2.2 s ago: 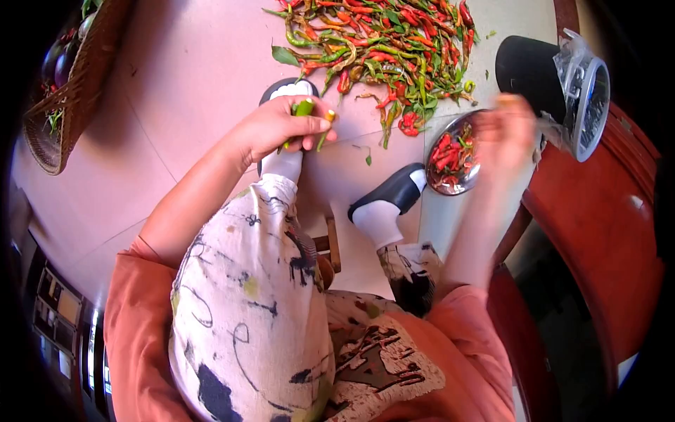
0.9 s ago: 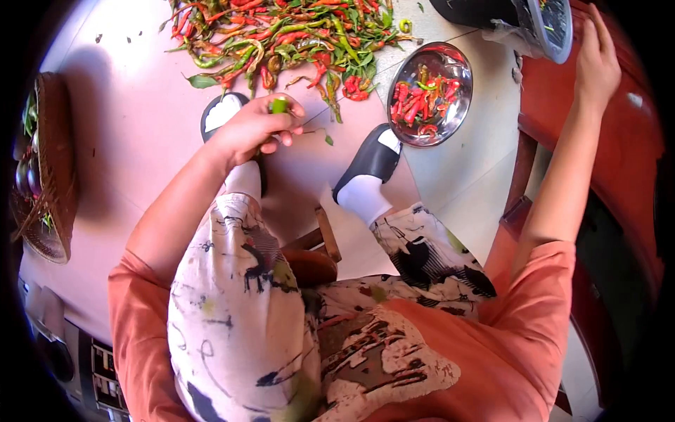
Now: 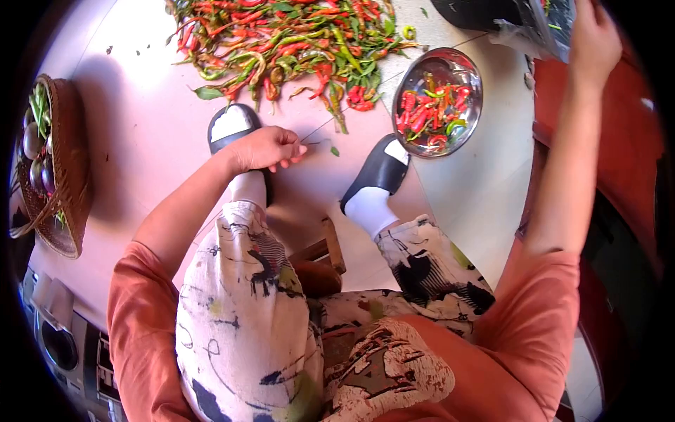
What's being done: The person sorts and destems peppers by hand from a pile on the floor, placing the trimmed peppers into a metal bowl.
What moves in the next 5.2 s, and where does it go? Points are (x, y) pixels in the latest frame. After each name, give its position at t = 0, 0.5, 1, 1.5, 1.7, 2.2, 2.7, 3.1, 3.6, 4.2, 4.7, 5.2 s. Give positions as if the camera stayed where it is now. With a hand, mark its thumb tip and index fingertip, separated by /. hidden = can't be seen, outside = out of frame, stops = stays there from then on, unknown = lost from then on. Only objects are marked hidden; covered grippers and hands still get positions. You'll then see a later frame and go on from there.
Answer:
brownish green pepper: (337, 110) (337, 110) (337, 110) (332, 107) (318, 112) (277, 138) (279, 145) (239, 144) hidden hidden hidden (198, 162)
curved bright green pepper: (210, 74) (210, 74) (210, 74) (210, 74) (210, 74) (210, 74) (210, 74) (210, 74) (210, 74) hidden hidden (214, 146)
left hand: (306, 150)/(297, 161) (281, 142)/(281, 149) (278, 139)/(282, 145) (281, 145)/(285, 151) (281, 142)/(286, 147) (257, 132)/(262, 142) (252, 136)/(262, 148) (207, 142)/(239, 134) (257, 172)/(260, 186) (195, 142)/(209, 136) (223, 126)/(212, 121) (176, 125)/(207, 134)

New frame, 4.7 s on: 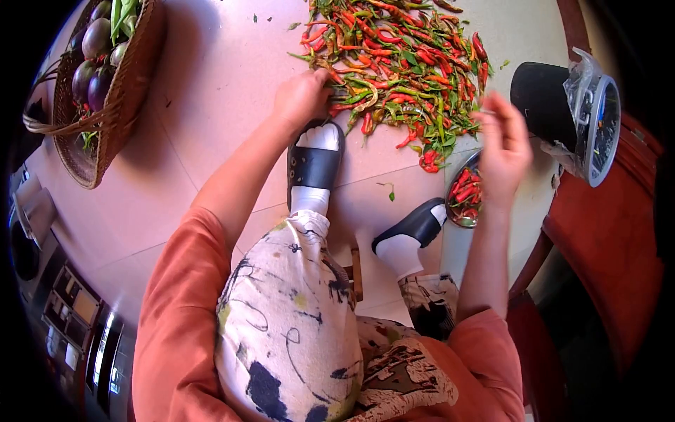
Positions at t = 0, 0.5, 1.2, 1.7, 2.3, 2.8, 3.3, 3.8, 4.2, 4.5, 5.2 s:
curved bright green pepper: hidden (353, 117) (359, 120) (364, 121) (375, 109) (349, 125) hidden hidden hidden hidden hidden
long olive green pepper: hidden hidden hidden hidden (447, 112) (442, 117) (419, 140) (398, 123) (395, 109) (403, 108) (395, 131)
left hand: (329, 95)/(320, 85) (348, 86)/(361, 107) (349, 87)/(358, 93) (367, 121)/(361, 115) (370, 95)/(385, 105) (362, 100)/(358, 123) (386, 121)/(392, 125) (385, 105)/(399, 108) (389, 112)/(398, 116) (396, 109)/(404, 112) (390, 139)/(395, 125)
right hand: (487, 116)/(491, 96) (372, 94)/(363, 90) (399, 106)/(375, 107) (369, 135)/(356, 146) unknown

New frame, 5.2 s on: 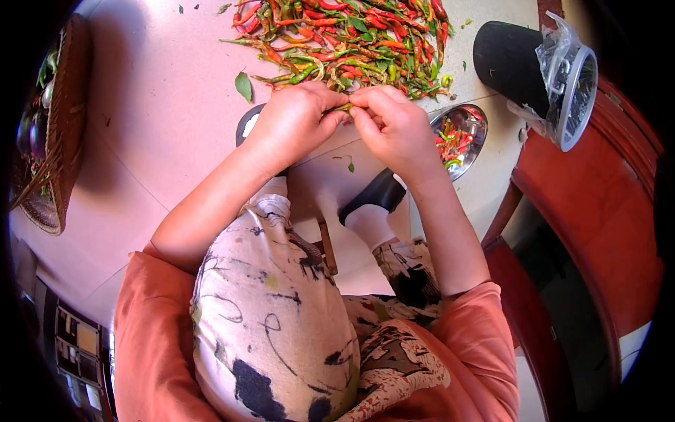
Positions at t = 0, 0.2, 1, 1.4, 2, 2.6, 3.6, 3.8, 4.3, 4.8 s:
long olive green pepper: (344, 107) (335, 118) (315, 120) (285, 135) (274, 119) hidden hidden hidden hidden hidden
dark green withered pepper: hidden hidden hidden hidden (343, 76) (345, 70) (316, 76) (313, 75) (284, 100) (258, 106)
left hand: (340, 115)/(344, 100) (327, 127)/(334, 113) (308, 125)/(319, 110) (302, 111)/(312, 109) (283, 130)/(293, 124) (318, 86)/(325, 79) (311, 73)/(319, 60) (312, 69)/(322, 66) (301, 53)/(311, 64) (261, 67)/(269, 83)
right hand: (359, 112)/(359, 105) (345, 124)/(347, 118) (390, 103)/(381, 95) (608, 123)/(614, 120) (346, 81)/(347, 68) (367, 79)/(370, 74) (337, 94)/(335, 89) (334, 95)/(332, 93) (395, 93)/(389, 87) (507, 49)/(505, 45)

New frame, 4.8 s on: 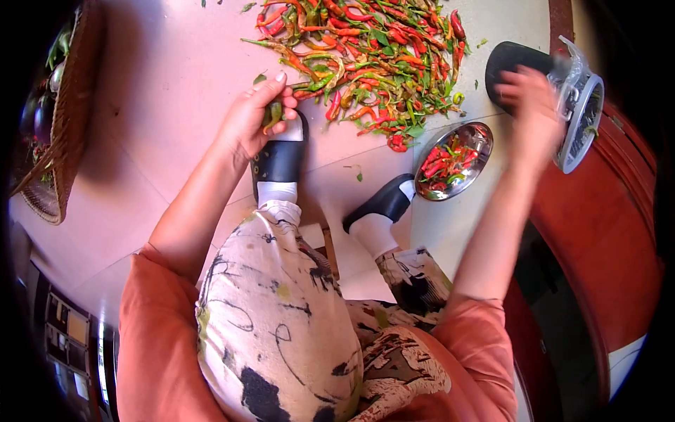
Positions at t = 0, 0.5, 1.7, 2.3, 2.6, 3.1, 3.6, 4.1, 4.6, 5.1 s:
dark green withered pepper: (274, 113) (273, 122) (266, 115) (279, 118) (307, 124) (300, 127) (294, 131) (289, 134) hidden hidden
slender green pepper: (320, 82) (320, 82) (320, 82) (347, 60) (339, 79) (339, 96) (331, 108) (292, 116) hidden hidden
long yellow-green pepper: hidden hidden hidden hidden hidden hidden hidden hidden (305, 67) (322, 75)
left hand: (281, 74)/(286, 91) (290, 85)/(299, 96) (275, 86)/(277, 95) (290, 88)/(298, 90) (327, 93)/(336, 99) (328, 105)/(330, 109) (323, 114)/(326, 115) (284, 96)/(303, 101) (284, 93)/(285, 109) (315, 94)/(325, 95)
right hand: (522, 77)/(520, 72) (352, 89)/(351, 87) (543, 92)/(545, 87) (349, 66)/(349, 59) (340, 87)/(343, 82) (345, 103)/(344, 94) (408, 104)/(408, 99) (558, 95)/(566, 87) (327, 80)/(327, 69) (331, 102)/(339, 92)

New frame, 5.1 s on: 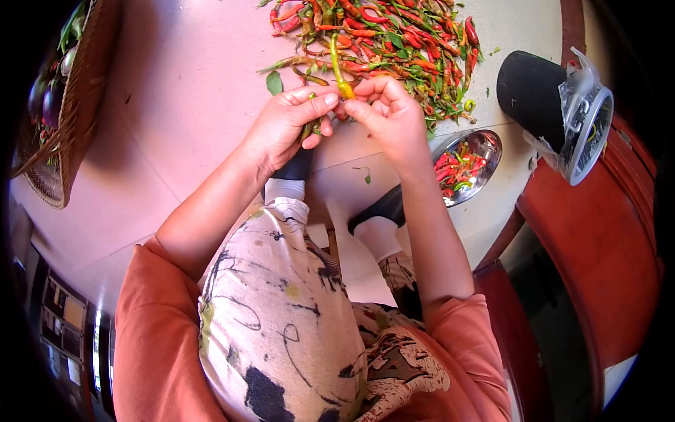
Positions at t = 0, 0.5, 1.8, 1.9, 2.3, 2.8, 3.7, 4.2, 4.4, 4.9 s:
long yellow-green pepper: (340, 76) (347, 110) (337, 104) (338, 100) (379, 127) hidden hidden hidden hidden hidden
shriveled greenish pepper: hidden hidden hidden hidden hidden hidden (445, 54) (589, 89) hidden hidden
slender orange-red pepper: hidden hidden hidden hidden hidden hidden hidden hidden (396, 29) (380, 24)
left hand: (332, 95)/(341, 96) (333, 104)/(344, 115) (332, 96)/(345, 100) (333, 97)/(339, 97) (372, 115)/(376, 128) (499, 181)/(492, 165) (355, 56)/(370, 70) (363, 54)/(368, 60) (376, 36)/(373, 31) (384, 39)/(384, 37)
right hand: (348, 103)/(356, 95) (359, 106)/(352, 88) (360, 125)/(347, 123) (355, 118)/(337, 127) (387, 151)/(388, 144) unknown

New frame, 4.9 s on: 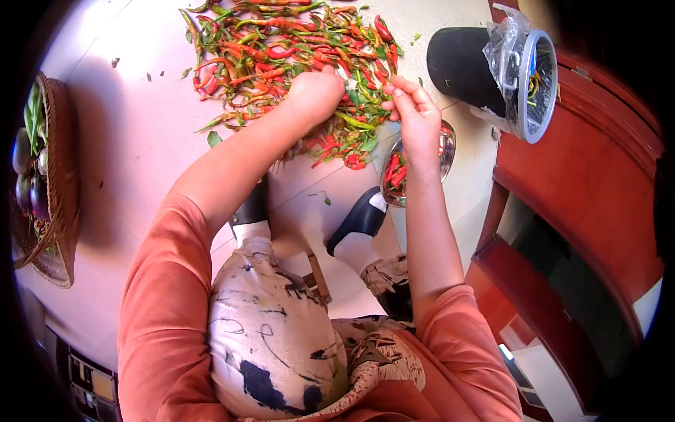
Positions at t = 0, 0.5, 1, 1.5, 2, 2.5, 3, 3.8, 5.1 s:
slender orange-red pepper: (327, 87) (316, 92) (306, 108) (314, 148) (322, 172) (295, 141) (291, 144) (270, 122) (264, 148)
plump red pepper: hidden hidden (334, 101) (334, 101) (332, 101) (331, 106) (329, 113) (298, 115) (267, 129)
left hand: (325, 91)/(323, 88) (303, 84)/(303, 79) (298, 95)/(289, 91) (311, 154)/(308, 152) (319, 172)/(332, 168) (312, 146)/(309, 154) (302, 116)/(318, 117) (293, 117)/(298, 113) (269, 125)/(275, 127)
right hand: (396, 90)/(392, 79) (334, 100)/(317, 100) (320, 124)/(318, 129) (320, 145)/(319, 146) (347, 104)/(343, 103) (337, 104)/(332, 100) (349, 104)/(343, 99) (312, 133)/(302, 136) (344, 101)/(339, 89)

